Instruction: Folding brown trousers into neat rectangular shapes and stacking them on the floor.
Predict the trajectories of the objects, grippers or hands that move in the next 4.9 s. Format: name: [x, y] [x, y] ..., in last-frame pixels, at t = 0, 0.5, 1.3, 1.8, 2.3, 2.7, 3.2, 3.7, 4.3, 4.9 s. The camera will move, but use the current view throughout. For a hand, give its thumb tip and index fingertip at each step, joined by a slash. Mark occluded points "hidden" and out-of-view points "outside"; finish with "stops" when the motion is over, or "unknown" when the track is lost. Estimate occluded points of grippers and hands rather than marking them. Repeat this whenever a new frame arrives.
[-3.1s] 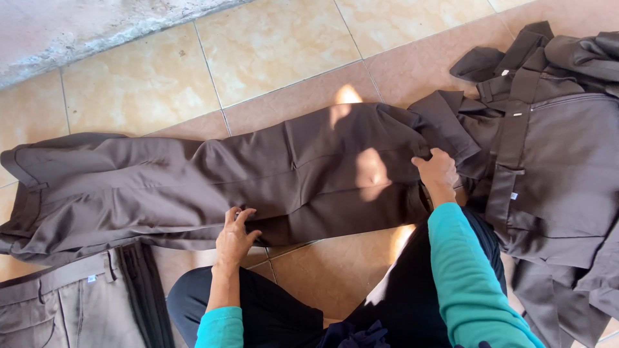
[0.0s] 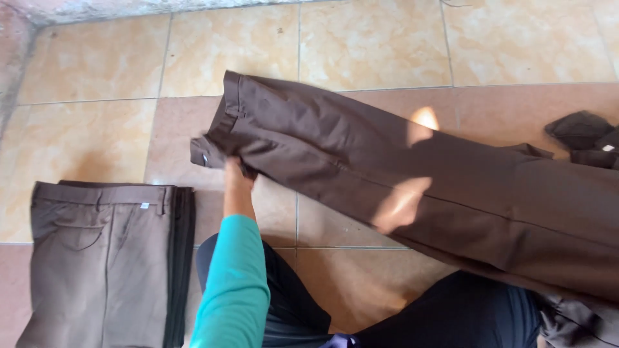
brown trousers: [426, 189] [413, 172] [407, 197] [404, 191] [403, 191] [401, 194] [390, 200] [386, 203] [385, 187] [326, 181]
left hand: [237, 154]/[243, 157] [195, 161]/[181, 172] [340, 222]/[339, 220] [332, 218]/[330, 217] [335, 233]/[332, 227] [339, 217]/[335, 221] [329, 235]/[329, 222] [247, 185]/[246, 186] [201, 164]/[180, 155] [283, 169]/[285, 165]

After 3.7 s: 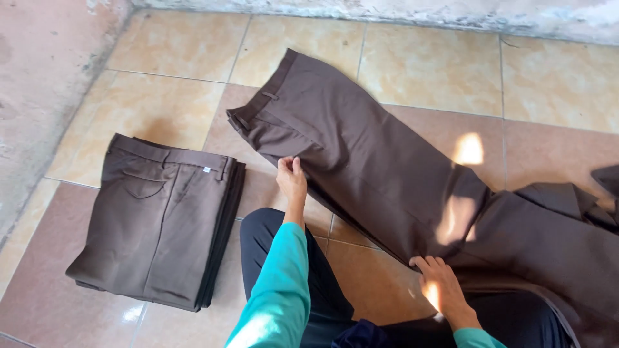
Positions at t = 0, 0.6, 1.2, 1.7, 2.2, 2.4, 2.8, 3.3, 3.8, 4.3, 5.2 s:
brown trousers: [426, 203] [425, 189] [370, 172] [375, 172] [381, 169] [393, 175] [393, 180] [346, 158] [349, 155] [452, 195] [412, 191]
left hand: [296, 160]/[293, 162] [253, 135]/[236, 122] [333, 152]/[335, 149] [412, 249]/[412, 214] [405, 247]/[413, 229] [402, 249]/[414, 220] [418, 256]/[428, 237] [433, 288]/[425, 286] [350, 187]/[337, 165] [438, 260]/[444, 243] [348, 197]/[334, 190]
right hand: [425, 278]/[412, 263] [420, 272]/[407, 251] [423, 239]/[417, 225] [547, 261]/[577, 266] [583, 280]/[578, 278] outside outside [397, 156]/[410, 141] [461, 226]/[461, 222] outside [388, 266]/[406, 231]

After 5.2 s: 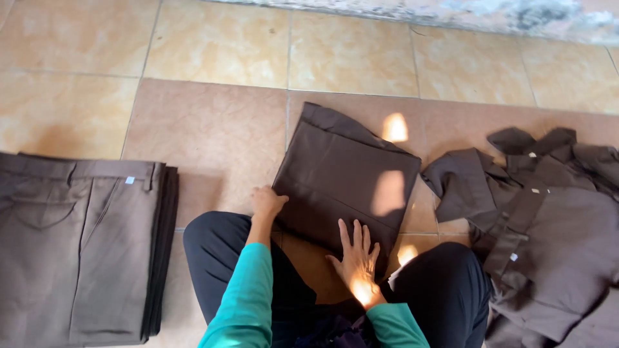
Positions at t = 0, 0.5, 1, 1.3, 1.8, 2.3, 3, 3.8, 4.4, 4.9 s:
brown trousers: [343, 184] [350, 182] [345, 167] [343, 167] [347, 165] [345, 171] [344, 183] [347, 168] [344, 161] [347, 167]
left hand: [284, 197]/[269, 192] [355, 130]/[360, 117] [288, 157]/[286, 150] [271, 186]/[266, 180] [284, 199]/[274, 196] [275, 195]/[273, 184] [294, 185]/[283, 175] [314, 152]/[303, 135] [336, 187]/[330, 167] [307, 197]/[293, 176]
right hand: [330, 258]/[342, 222] [388, 261]/[393, 228] [383, 229]/[391, 222] [381, 235]/[392, 228] [399, 220]/[401, 222] [403, 225]/[406, 226] [402, 191]/[409, 199] [380, 170]/[394, 161] [351, 196]/[367, 180] [378, 207]/[393, 196]

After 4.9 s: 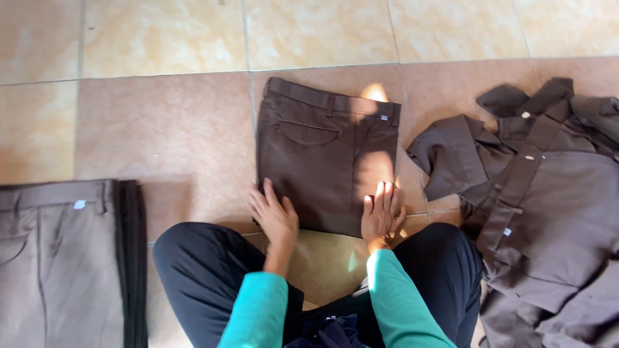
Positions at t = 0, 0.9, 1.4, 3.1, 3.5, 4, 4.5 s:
brown trousers: [327, 159] [319, 226] outside hidden hidden hidden hidden
brown trousers: outside outside outside outside outside [570, 179] [548, 205]
left hand: [286, 199]/[267, 179] [292, 263]/[285, 246] outside [335, 234]/[338, 222] [607, 334]/[608, 298] [338, 223]/[337, 209] [287, 235]/[283, 216]
right hand: [366, 198]/[381, 184] [404, 184]/[395, 176] [9, 75]/outside [584, 319]/[592, 313] [558, 313]/[573, 311] [515, 283]/[526, 267] [427, 197]/[453, 172]

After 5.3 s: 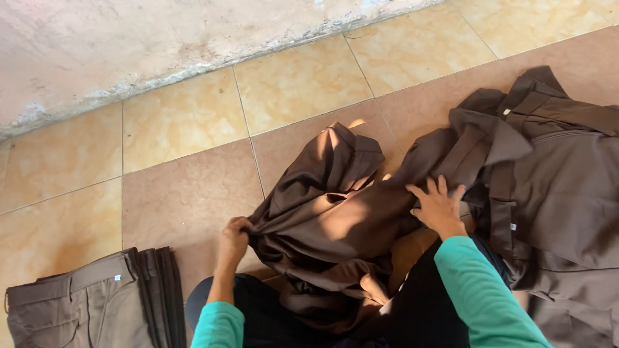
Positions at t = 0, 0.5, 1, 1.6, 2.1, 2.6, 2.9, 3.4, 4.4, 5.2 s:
brown trousers: [339, 217] [279, 226] [290, 207] [263, 239] [281, 190] [287, 184] [295, 181] [309, 182] [309, 190] [298, 187]
left hand: [243, 234]/[254, 227] [197, 214]/[199, 200] [283, 157]/[278, 155] [174, 179]/[169, 183] [152, 182]/[160, 178] [140, 222]/[123, 242] [272, 232]/[271, 210] [244, 241]/[252, 236] [242, 256]/[251, 252] [235, 191]/[233, 181]
right hand: [416, 209]/[410, 189] [321, 249]/[310, 253] [330, 160]/[339, 152] [315, 280]/[324, 226] [381, 182]/[361, 159] [470, 225]/[463, 193] [489, 173]/[484, 157] [522, 190]/[508, 174] [560, 213]/[556, 208] [420, 101]/[418, 97]

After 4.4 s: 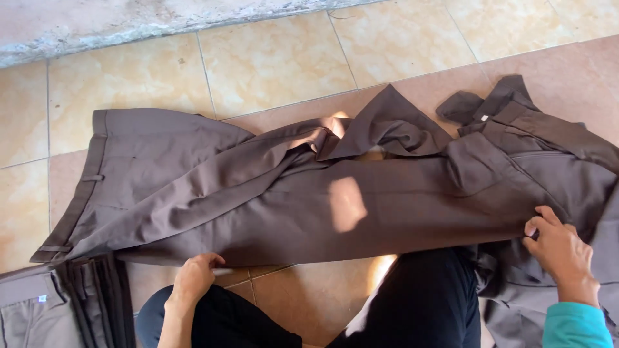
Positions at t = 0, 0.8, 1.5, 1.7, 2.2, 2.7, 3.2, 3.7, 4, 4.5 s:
brown trousers: [290, 193] [274, 184] [271, 187] [291, 192] [280, 213] [283, 211] [307, 202] [317, 202] [313, 206] [323, 203]
left hand: [209, 267]/[220, 261] [201, 188]/[198, 177] [161, 221]/[154, 218] [176, 234]/[173, 228] [194, 256]/[190, 265] [269, 155]/[268, 142] [262, 136]/[259, 117] [355, 256]/[357, 229] [347, 258]/[354, 247] [385, 254]/[392, 225]
right hand: [536, 236]/[533, 231] [413, 102]/[411, 98] [424, 92]/[422, 81] [537, 135]/[534, 131] [516, 215]/[515, 210] [472, 208]/[483, 207] [500, 181]/[512, 181] [535, 188]/[535, 187] [528, 189]/[542, 180] [578, 152]/[571, 137]

